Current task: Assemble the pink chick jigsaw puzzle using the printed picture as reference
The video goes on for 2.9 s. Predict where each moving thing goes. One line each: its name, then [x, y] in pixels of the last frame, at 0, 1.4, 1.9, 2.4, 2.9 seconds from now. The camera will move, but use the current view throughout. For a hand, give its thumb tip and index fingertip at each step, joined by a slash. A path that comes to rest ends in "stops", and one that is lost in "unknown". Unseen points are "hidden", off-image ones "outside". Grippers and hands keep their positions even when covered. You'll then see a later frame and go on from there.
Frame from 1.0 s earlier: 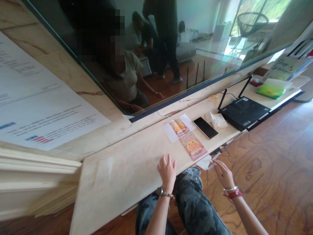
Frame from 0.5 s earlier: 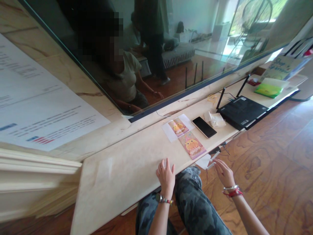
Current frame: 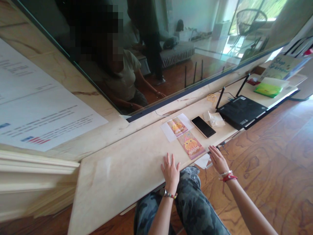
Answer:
right hand: [211, 156]/[208, 149] [210, 149]/[205, 144] unknown

